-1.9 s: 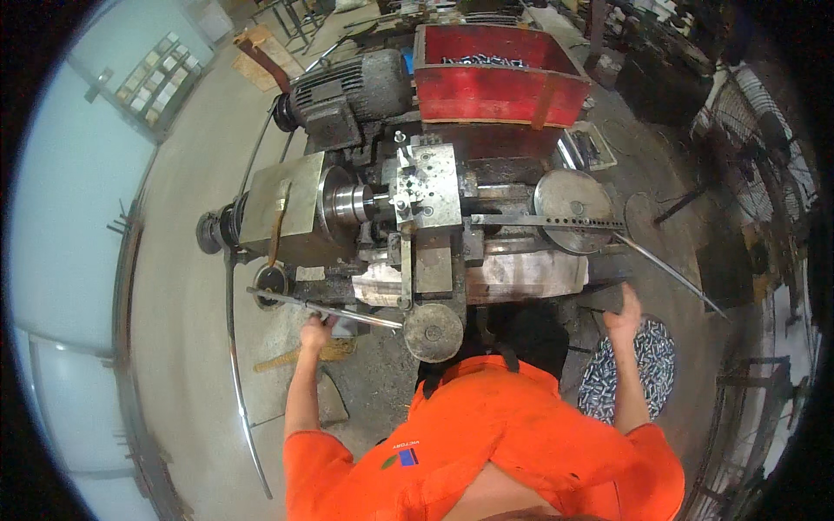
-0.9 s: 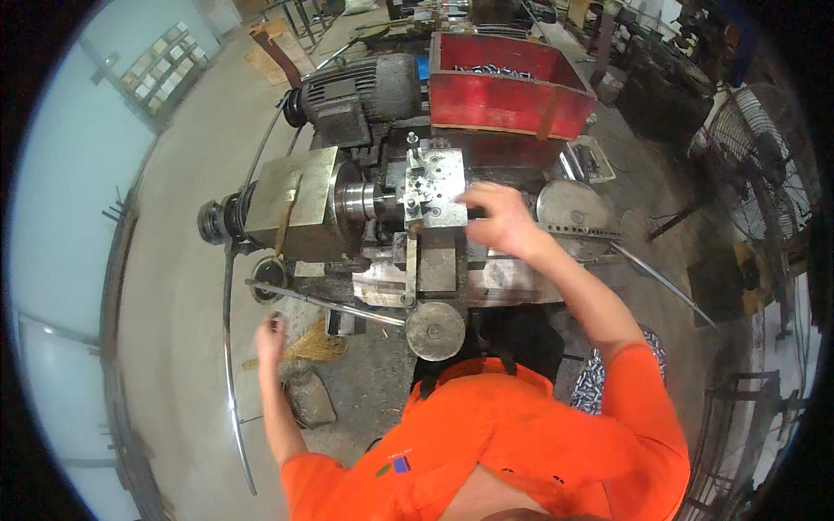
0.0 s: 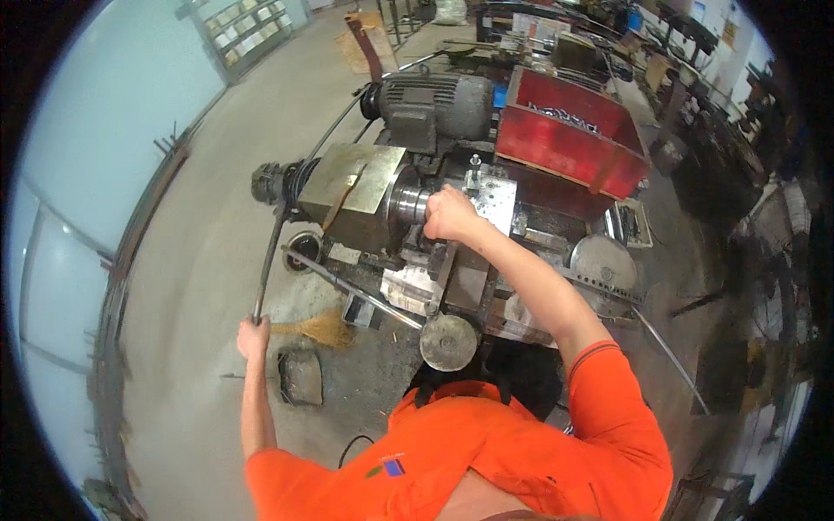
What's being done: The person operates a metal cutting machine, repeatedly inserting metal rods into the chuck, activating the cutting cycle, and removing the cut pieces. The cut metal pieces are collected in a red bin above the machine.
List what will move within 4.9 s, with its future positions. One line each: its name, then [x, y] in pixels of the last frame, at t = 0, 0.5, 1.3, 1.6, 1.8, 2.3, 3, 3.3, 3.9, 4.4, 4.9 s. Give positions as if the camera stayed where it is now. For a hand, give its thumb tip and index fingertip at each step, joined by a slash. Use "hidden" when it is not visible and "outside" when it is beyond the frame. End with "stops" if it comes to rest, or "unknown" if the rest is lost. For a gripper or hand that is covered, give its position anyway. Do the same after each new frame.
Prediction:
long curved steel clamping lever: [258, 310] [272, 301] [274, 295] [274, 295] [274, 295] [274, 295] [274, 295] [274, 295] [273, 313] [275, 326] [237, 312]
small shiny metal workpiece: [487, 158] [519, 127] hidden hidden hidden hidden hidden hidden hidden hidden hidden
small shiny metal workpiece: hidden hidden hidden hidden hidden hidden [481, 311] [480, 289] [459, 213] [440, 213] [442, 212]
left hand: [265, 315]/[254, 321] [281, 320]/[267, 319] [398, 285]/[395, 283] [386, 276]/[382, 274] [396, 277]/[390, 274] [404, 288]/[402, 280] [476, 307]/[475, 320] [482, 292]/[470, 296] [273, 309]/[261, 295] [288, 340]/[275, 338] [231, 321]/[228, 317]
right hand: [437, 226]/[439, 216] [522, 155]/[521, 140] [553, 401]/[558, 388] [608, 406]/[610, 408] [606, 406]/[612, 407] [613, 392]/[616, 394] [490, 349]/[477, 323] [491, 327]/[480, 305] [466, 235]/[463, 221] [449, 225]/[443, 220] [448, 228]/[443, 222]

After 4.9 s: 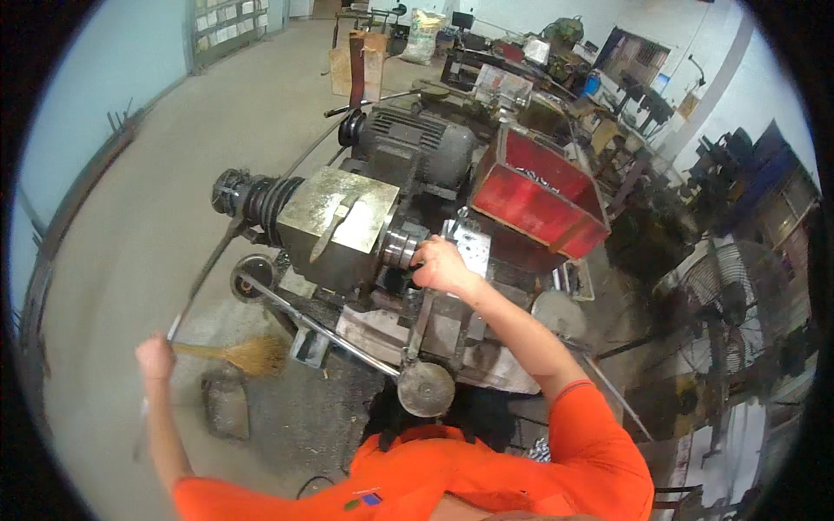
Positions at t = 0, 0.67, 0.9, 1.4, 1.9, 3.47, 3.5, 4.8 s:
steel feed lever with large disc: [619, 395] [619, 395] [619, 395] [608, 404] [552, 417] [617, 396] stops
left hand: [166, 341]/[163, 336] [299, 352]/[288, 337] [284, 340]/[282, 329] [256, 292]/[257, 298] [273, 291]/[272, 291] [295, 352]/[286, 345] [297, 353]/[288, 345] [173, 329]/[168, 332]
right hand: [422, 273]/[416, 266] [536, 328]/[533, 311] [575, 362]/[576, 349] [599, 410]/[605, 404] [533, 448]/[535, 442] [562, 492]/[568, 486] [563, 493]/[569, 487] [420, 268]/[415, 260]

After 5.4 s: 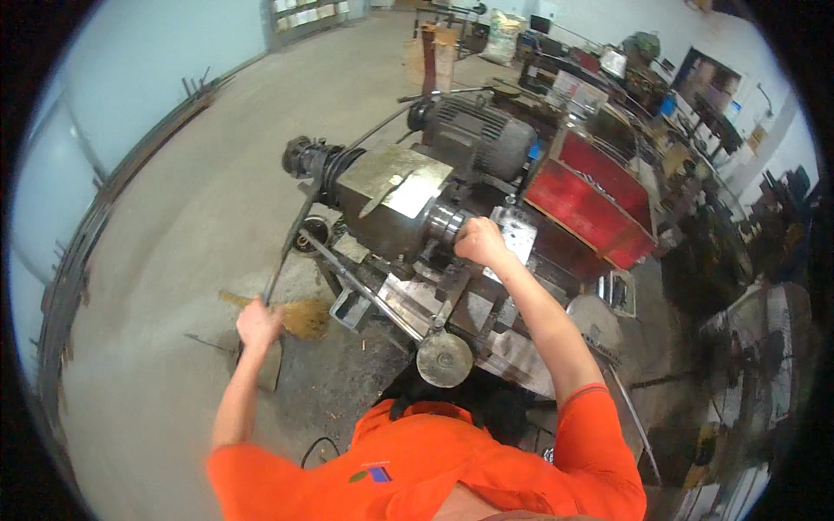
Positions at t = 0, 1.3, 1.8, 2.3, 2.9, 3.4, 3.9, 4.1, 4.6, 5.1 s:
long curved steel clamping lever: [266, 297] [292, 290] [292, 290] [292, 290] [292, 290] [292, 290] [292, 290] [255, 314] [222, 299] [218, 280]
small shiny metal workpiece: hidden hidden hidden [570, 404] [515, 338] [492, 304] [464, 238] stops
left hand: [275, 309]/[261, 308] [380, 288]/[377, 285] [386, 286]/[381, 287] [453, 301]/[454, 298] [503, 325]/[510, 351] [493, 305]/[485, 328] [272, 259]/[276, 241] [249, 316]/[242, 303] [216, 310]/[214, 313] [269, 275]/[264, 265]
right hand: [462, 245]/[461, 240] [565, 456]/[564, 458] [547, 460]/[551, 462] [554, 426]/[560, 408] [505, 376]/[505, 350] [497, 342]/[490, 324] [467, 255]/[469, 248] [463, 251]/[459, 240] [463, 252]/[460, 242] [505, 266]/[502, 246]

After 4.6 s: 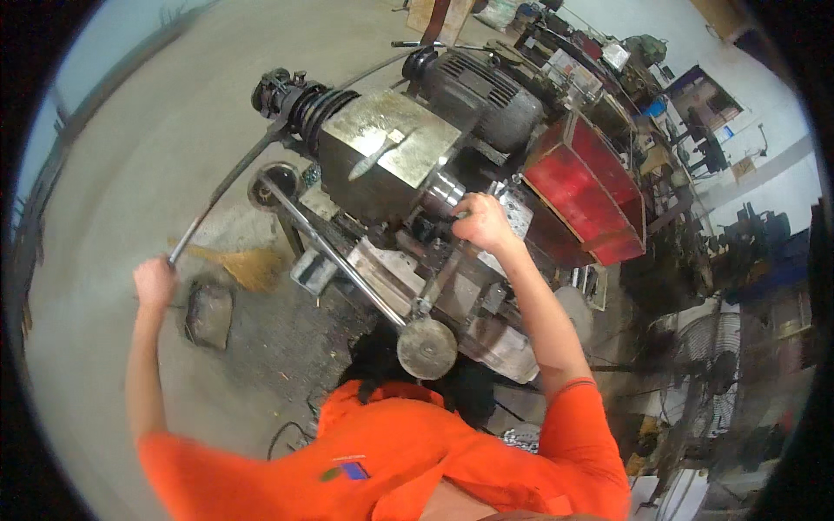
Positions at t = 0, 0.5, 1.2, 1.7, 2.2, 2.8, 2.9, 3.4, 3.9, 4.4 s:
long curved steel clamping lever: [175, 255] [170, 232] [170, 232] [170, 232] [170, 232] [170, 232] [170, 232] [170, 232] [170, 232] [177, 231]
steel feed lever with large disc: [596, 412] [596, 412] [588, 413] [526, 419] [533, 417] [595, 411] stops
steel cross-slide lever with small disc: [334, 254] [334, 254] [334, 254] [326, 254] [313, 251] stops
left hand: [167, 268]/[165, 271] [229, 227]/[224, 215] [278, 228]/[271, 221] [302, 215]/[299, 211] [295, 215]/[293, 209] [291, 248]/[284, 246] [294, 265]/[281, 257] [288, 277]/[276, 264] [286, 276]/[281, 270] [166, 234]/[162, 239]
right hand: [459, 227]/[455, 215] [505, 252]/[506, 231] [579, 428]/[595, 421] [502, 449]/[502, 445] [512, 450]/[516, 443] [555, 412]/[584, 402] [528, 419]/[552, 407] [475, 415]/[482, 402] [512, 325]/[520, 302] [448, 226]/[449, 219]

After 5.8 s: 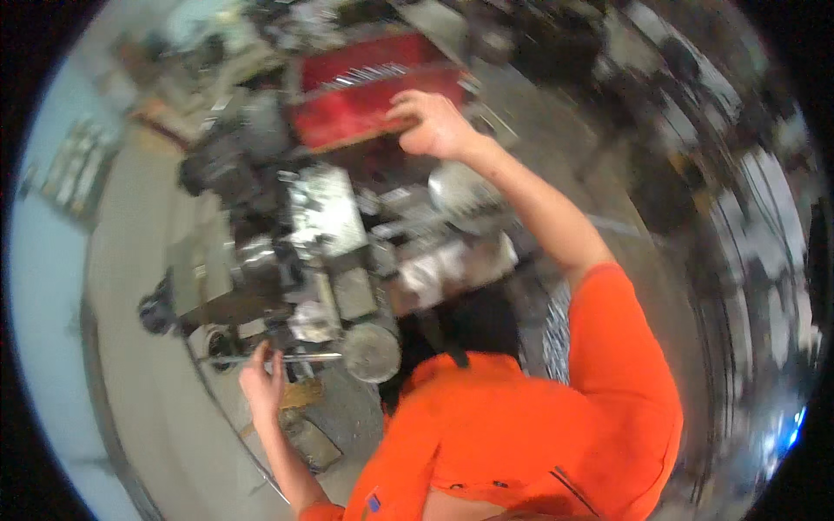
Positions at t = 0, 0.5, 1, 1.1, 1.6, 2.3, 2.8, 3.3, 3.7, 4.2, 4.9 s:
long curved steel clamping lever: [232, 423] [232, 423] [232, 423] [232, 423] [232, 423] [232, 423] [250, 446] [209, 449] stops
steel feed lever with large disc: [610, 224] [610, 224] [610, 224] [610, 224] [610, 224] [610, 224] [610, 224] [610, 224] [610, 224] [602, 218] [541, 285]
small shiny metal workpiece: hidden hidden hidden hidden [435, 289] [328, 273] [292, 238] stops
left hand: [278, 354]/[266, 344] [294, 324]/[290, 325] [290, 324]/[285, 325] [290, 323]/[285, 322] [401, 297]/[400, 295] [310, 333]/[298, 307] [266, 449]/[255, 448] [211, 459]/[209, 461] [216, 415]/[208, 412] [283, 374]/[275, 365] [236, 348]/[236, 347]
right hand: [406, 136]/[390, 112] [587, 292]/[589, 293] [571, 297]/[581, 291] [572, 295]/[580, 291] [466, 319]/[440, 301] [359, 291]/[338, 282] [301, 250]/[293, 245] [309, 252]/[296, 245] [347, 236]/[321, 224] [576, 219]/[572, 193] [554, 330]/[551, 326]

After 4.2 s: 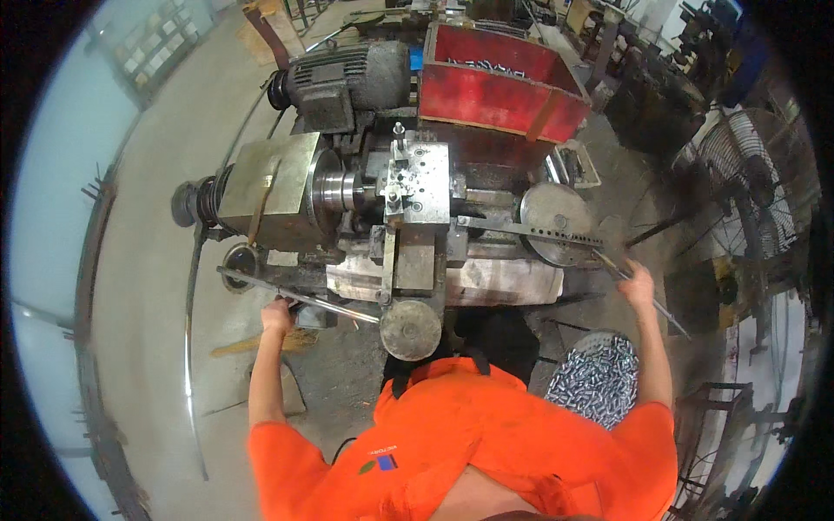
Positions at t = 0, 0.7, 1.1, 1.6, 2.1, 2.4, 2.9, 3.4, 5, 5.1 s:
long curved steel clamping lever: [188, 352] [188, 352] [188, 352] [188, 352] [188, 352] [188, 352] [188, 352] [187, 351] [226, 335] [226, 335]
steel feed lever with large disc: [646, 292] [574, 330] [572, 328] [646, 292] stops
left hand: [292, 314]/[287, 302] [260, 271]/[259, 270] [257, 273]/[258, 274] [264, 269]/[271, 275] [316, 306]/[305, 313] [311, 323]/[298, 313] [210, 310]/[203, 299] [194, 344]/[188, 357] [324, 280]/[318, 275] [326, 276]/[320, 272]
right hand: [623, 283]/[628, 259] [565, 374]/[564, 369] [562, 377]/[562, 367] [641, 298]/[654, 277] [587, 322]/[594, 304] [580, 302]/[582, 284] [396, 199]/[389, 181] [363, 211]/[362, 199] [593, 347]/[597, 348] [588, 344]/[595, 343]

